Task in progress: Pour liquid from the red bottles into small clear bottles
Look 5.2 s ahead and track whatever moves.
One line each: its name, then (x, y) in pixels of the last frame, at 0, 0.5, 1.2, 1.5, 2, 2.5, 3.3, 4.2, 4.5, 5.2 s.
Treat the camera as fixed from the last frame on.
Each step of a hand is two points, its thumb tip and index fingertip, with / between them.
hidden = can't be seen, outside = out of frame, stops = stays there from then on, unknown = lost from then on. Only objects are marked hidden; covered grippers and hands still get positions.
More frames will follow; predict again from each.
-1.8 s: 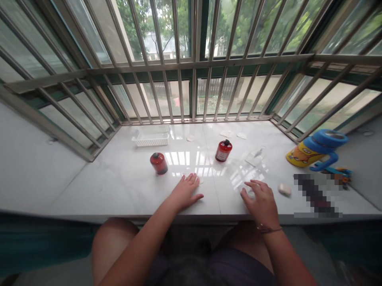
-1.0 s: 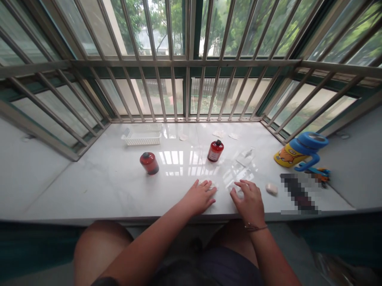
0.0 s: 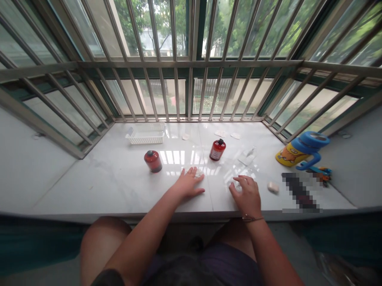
small clear bottle: (236, 185) (237, 186) (218, 183) (202, 185) (201, 188) (200, 187) (199, 188) (203, 186) (201, 187) (199, 189)
crumpled white tissue: (199, 173) (207, 195) (151, 190) (129, 188) stops
left hand: (205, 193)/(205, 177) (215, 226)/(218, 201) (146, 198)/(143, 184) (175, 207)/(175, 190) (199, 187)/(201, 176) (202, 186)/(199, 182) (204, 192)/(198, 179) (205, 187)/(205, 178) (201, 188)/(204, 179) (138, 191)/(143, 183)
right hand: (234, 183)/(234, 179) (233, 183)/(234, 179) (214, 182)/(213, 176) (198, 187)/(206, 173) (197, 190)/(204, 175) stops

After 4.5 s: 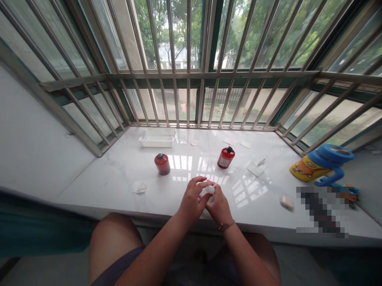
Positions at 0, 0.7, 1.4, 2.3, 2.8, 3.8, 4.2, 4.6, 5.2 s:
red bottle: (162, 164) (162, 164) (164, 164) (183, 172) stops
black bottle cap: (160, 156) (160, 156) (162, 155) (180, 164) stops
white pump cap: (205, 188) hidden hidden (151, 188) stops
left hand: (208, 193)/(211, 184) (147, 191)/(152, 184) (167, 158)/(162, 152) (184, 165)/(183, 162) (185, 165)/(181, 161) (185, 165)/(179, 161) (185, 165)/(179, 163) (184, 166)/(183, 161) (185, 166)/(181, 161)

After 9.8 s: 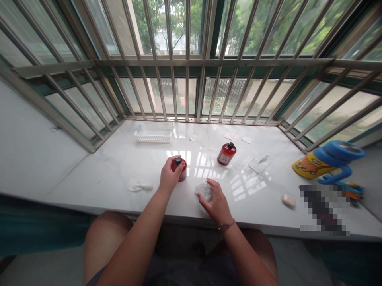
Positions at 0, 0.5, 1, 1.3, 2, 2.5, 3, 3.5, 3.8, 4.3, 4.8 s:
black bottle cap: (178, 160) (178, 160) (178, 160) (178, 161) (178, 160) (178, 160) (178, 160) (178, 160) (178, 158) (153, 158) (155, 168)
left hand: (182, 163)/(180, 158) (183, 163)/(180, 158) (182, 163)/(180, 158) (183, 163)/(180, 158) (182, 163)/(180, 158) (182, 163)/(180, 158) (182, 163)/(180, 158) (183, 163)/(180, 158) (183, 161)/(180, 158) (155, 161)/(154, 157) (158, 178)/(160, 173)

